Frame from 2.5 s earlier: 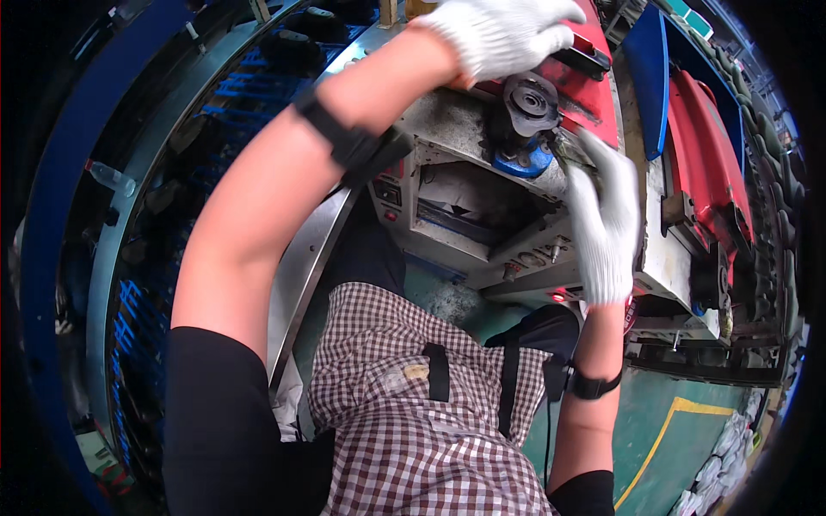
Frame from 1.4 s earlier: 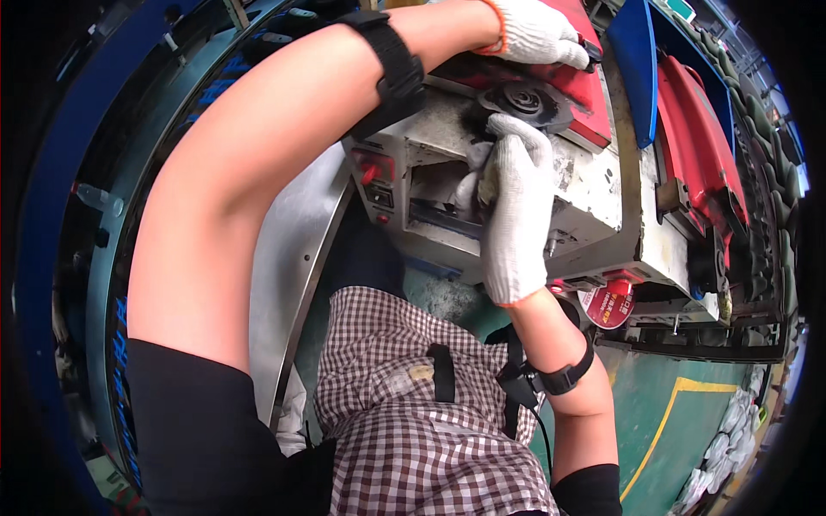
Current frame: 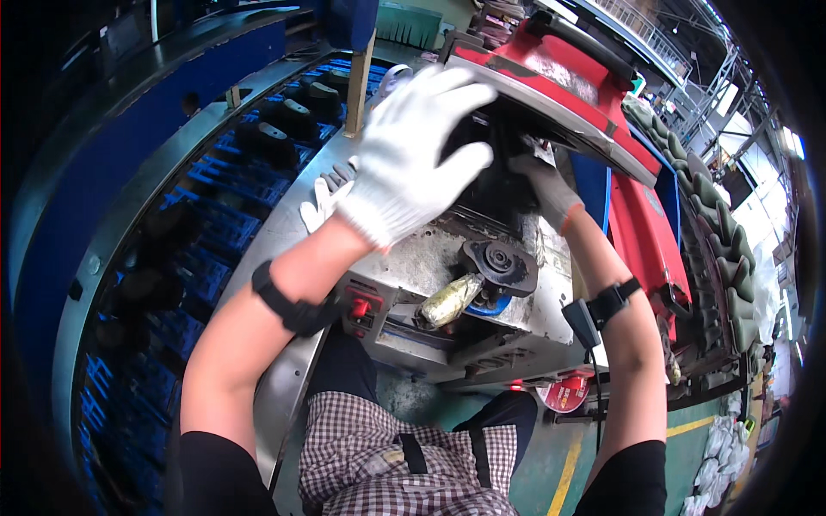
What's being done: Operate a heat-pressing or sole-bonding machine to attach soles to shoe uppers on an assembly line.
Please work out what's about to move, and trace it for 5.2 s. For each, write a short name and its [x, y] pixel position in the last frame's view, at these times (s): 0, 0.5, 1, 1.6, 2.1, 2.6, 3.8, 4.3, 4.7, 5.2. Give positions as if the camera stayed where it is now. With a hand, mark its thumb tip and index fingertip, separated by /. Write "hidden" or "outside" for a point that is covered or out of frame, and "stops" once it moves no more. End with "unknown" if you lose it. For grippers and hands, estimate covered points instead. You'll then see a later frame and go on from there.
red press lid with black handle: [555, 90] [555, 90] [555, 90] [555, 90] [555, 90] [555, 90] [562, 92] [507, 160] [497, 159] [494, 150]
locking lever with tape-wrapped handle: [452, 299] [452, 299] [452, 299] [452, 299] [452, 299] [452, 299] [452, 299] [452, 299] [442, 302] [528, 308]
black shoe on green last: [506, 174] [432, 198] [248, 168] [226, 190] [226, 190] hidden hidden hidden hidden hidden
black shoe on green last: hidden hidden hidden [151, 239] [151, 238] [225, 221] [494, 148] hidden hidden hidden
left hand: [476, 150]/[483, 90] [363, 177]/[395, 162] [248, 151]/[245, 154] [176, 210]/[176, 226] [165, 206]/[180, 215] [180, 244]/[234, 227] [577, 67]/[583, 20] [562, 138]/[547, 126] [524, 219]/[504, 206] [519, 214]/[500, 199]
right hand: [514, 157]/[508, 157] [505, 197]/[451, 185] [575, 309]/[575, 289] [559, 322]/[564, 309] [566, 322]/[567, 306] [556, 293]/[547, 260] [463, 149]/[487, 136] [489, 338]/[484, 325] [470, 292]/[416, 269] [608, 342]/[591, 317]

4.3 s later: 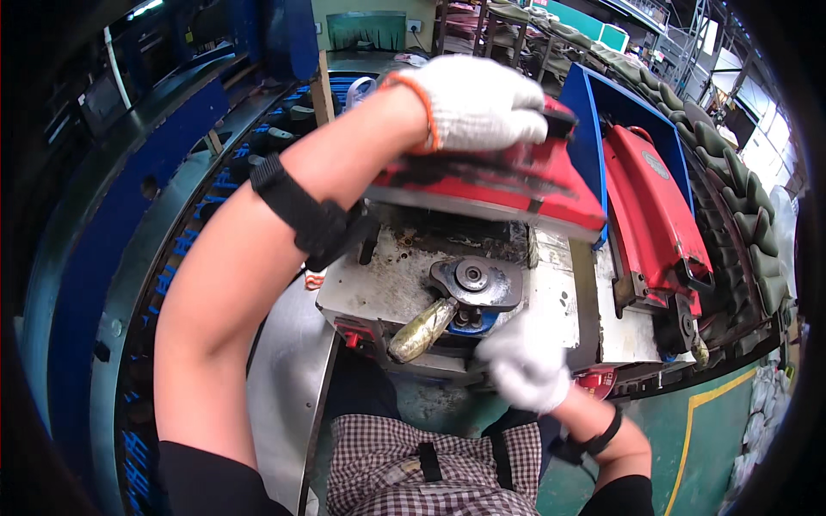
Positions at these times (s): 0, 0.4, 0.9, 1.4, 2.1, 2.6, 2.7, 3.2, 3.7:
red press lid with black handle: [652, 213] [652, 213] [652, 213] [652, 213] [716, 157] [683, 138] stops
locking lever with tape-wrapped handle: [423, 330] [428, 334] [530, 326] stops
locking lever with tape-wrapped handle: [698, 346] [698, 346] [698, 346] [683, 352] [682, 369] stops
black shoe on green last: hidden hidden hidden hidden [652, 228] [687, 277] [700, 319] [359, 305] [223, 245]
left hand: [539, 132]/[525, 120] [518, 227]/[496, 214] [512, 222]/[491, 207] [638, 236]/[640, 200] [738, 167]/[737, 136] [729, 216]/[710, 136] [725, 268]/[687, 170] [355, 361]/[354, 321] [228, 229]/[225, 231]
right hand: [492, 360]/[483, 348] [460, 320]/[402, 302] [629, 344]/[609, 318] [680, 346]/[690, 333] [650, 249]/[667, 218] [718, 271]/[696, 265] [729, 306]/[707, 292] [567, 368]/[563, 274] [566, 327]/[579, 305]

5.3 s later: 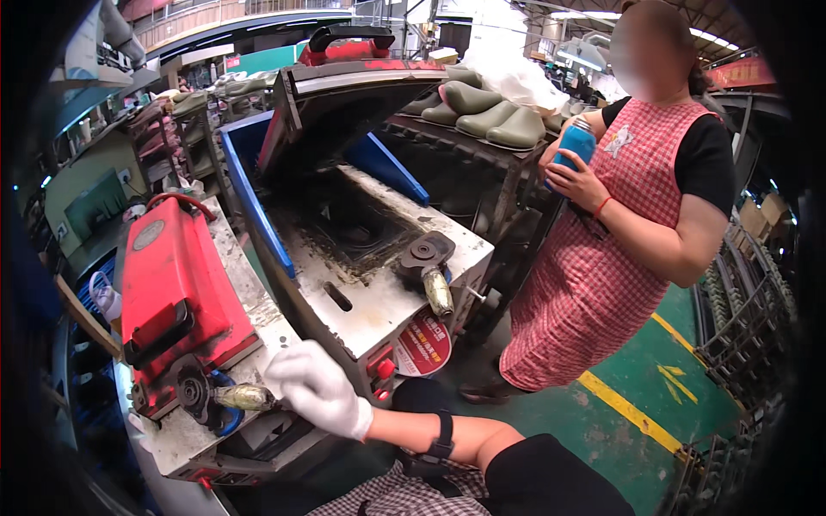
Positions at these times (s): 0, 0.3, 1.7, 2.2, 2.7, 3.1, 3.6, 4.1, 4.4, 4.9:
red press lid with black handle: [348, 97] [348, 97] [356, 103] [346, 162] [325, 196] [310, 199] stops
locking lever with tape-wrapped handle: [438, 292] [438, 292] [438, 292] [438, 292] [424, 284] [454, 247] stops
black shoe on green last: hidden [179, 423] [327, 210] [356, 239] hidden hidden hidden hidden hidden hidden
left hand: [159, 509]/[101, 445] outside/[219, 499] [302, 82]/[292, 82] [320, 177]/[312, 138] [333, 254]/[324, 226] [341, 262]/[326, 229] [339, 302]/[321, 264] [168, 349]/[157, 348] [169, 351]/[154, 352] [192, 325]/[173, 328]
right hand: [278, 394]/[261, 382] outside/[224, 409] [320, 226]/[326, 189] [378, 242]/[381, 217] [431, 314]/[418, 302] [464, 217]/[462, 207] [389, 203]/[382, 194] [376, 215]/[376, 206] [371, 217]/[370, 209] [405, 197]/[398, 191]

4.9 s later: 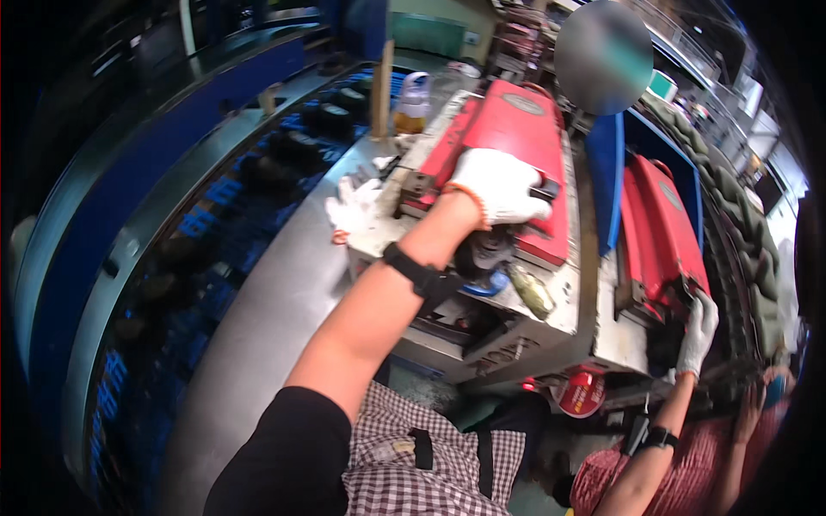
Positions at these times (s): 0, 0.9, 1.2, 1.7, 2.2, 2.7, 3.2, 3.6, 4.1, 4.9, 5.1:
left hand: [547, 211]/[519, 194] [523, 210]/[501, 188] [525, 211]/[501, 191] [508, 206]/[487, 183] [518, 210]/[495, 189] [522, 197]/[492, 184] [521, 195]/[491, 182] [518, 204]/[494, 185] [510, 200]/[497, 182] [523, 205]/[503, 190] [519, 209]/[512, 190]
right hand: [698, 302]/[697, 293] [686, 295]/[690, 288] [687, 303]/[688, 287] [679, 295]/[682, 280] [684, 303]/[687, 287] [683, 298]/[685, 286] [683, 299]/[685, 286] [683, 300]/[685, 286] [688, 296]/[689, 284] [596, 296]/[605, 270] [524, 289]/[518, 274]

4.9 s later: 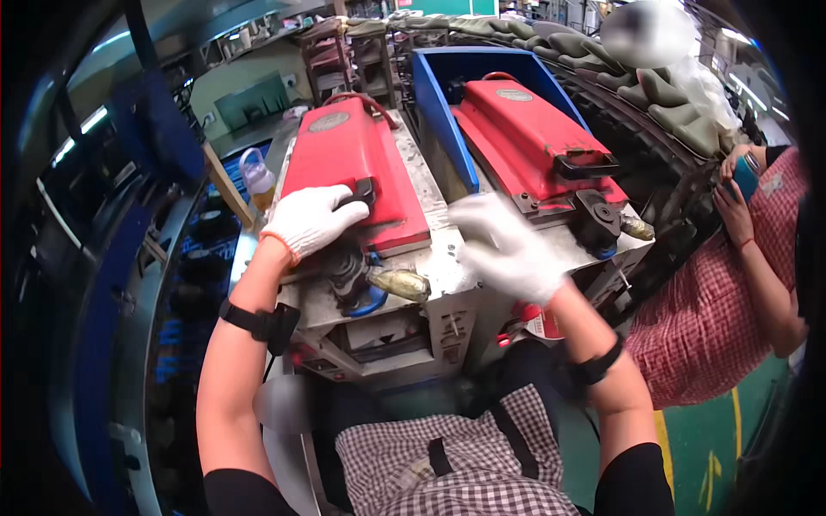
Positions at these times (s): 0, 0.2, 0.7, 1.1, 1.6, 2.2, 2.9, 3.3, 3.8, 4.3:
red press lid with black handle: [348, 168] [348, 168] [336, 178] [324, 128] [291, 96] stops
locking lever with tape-wrapped handle: [399, 283] [382, 288] [310, 324] stops
black shoe on green last: hidden hidden hidden [315, 209] [370, 202] [212, 305] [188, 337] hidden hidden hidden
black shoe on green last: hidden hidden hidden hidden hidden hidden [180, 432] [180, 432] [174, 383] [260, 256]
left hand: [356, 213]/[340, 210] [355, 219]/[347, 205] [346, 207]/[340, 195] [299, 117]/[295, 81] [302, 165]/[280, 97] [184, 316]/[198, 292] [185, 332]/[175, 349] [158, 379]/[178, 392] [152, 388]/[171, 374] [223, 263]/[245, 249]
right hand: [473, 243]/[464, 215] [398, 285]/[383, 277] [321, 418]/[303, 416] [361, 238]/[351, 224] [342, 184]/[349, 156] [247, 290]/[241, 256] [422, 261]/[415, 231] [418, 275]/[409, 245] [382, 267]/[355, 253] [246, 222]/[246, 217]

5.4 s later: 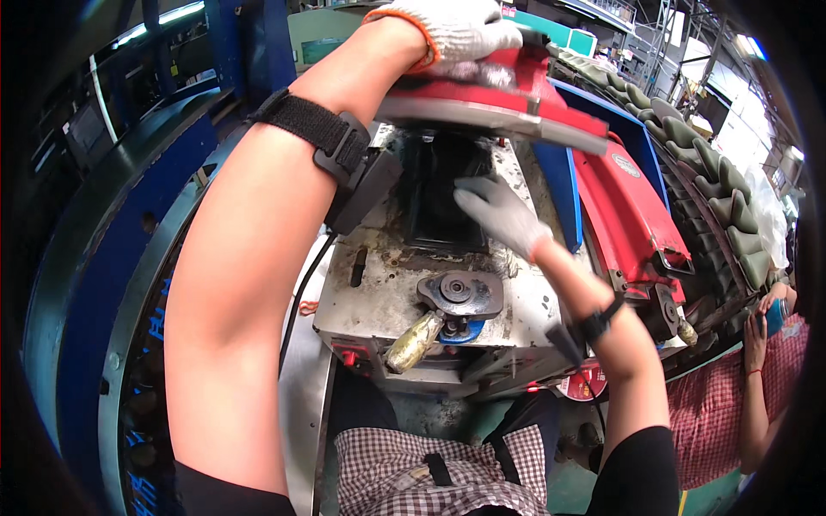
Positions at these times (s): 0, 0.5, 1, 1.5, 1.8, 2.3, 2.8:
red press lid with black handle: [497, 90] [471, 183] [518, 190] stops
red press lid with black handle: [630, 213] [630, 213] [630, 213] [630, 213] [630, 213] [672, 185] [696, 149]
locking lever with tape-wrapped handle: [414, 342] [409, 340] [524, 330] stops
locking lever with tape-wrapped handle: [687, 332] [687, 332] [687, 332] [681, 328] [677, 339] [667, 348] [667, 348]
black shoe on green last: hidden hidden hidden hidden hidden [643, 263] [620, 222]
left hand: [513, 57]/[494, 28] [495, 229]/[460, 235] [497, 238]/[467, 231] [492, 200]/[481, 204] [609, 260]/[604, 222] [663, 228]/[668, 195] [708, 159]/[686, 123]
right hand: [461, 196]/[463, 183] [421, 362]/[378, 353] [564, 330]/[512, 317] [679, 311]/[678, 308] [675, 327]/[681, 315] [673, 285]/[676, 269] [619, 240]/[633, 206]

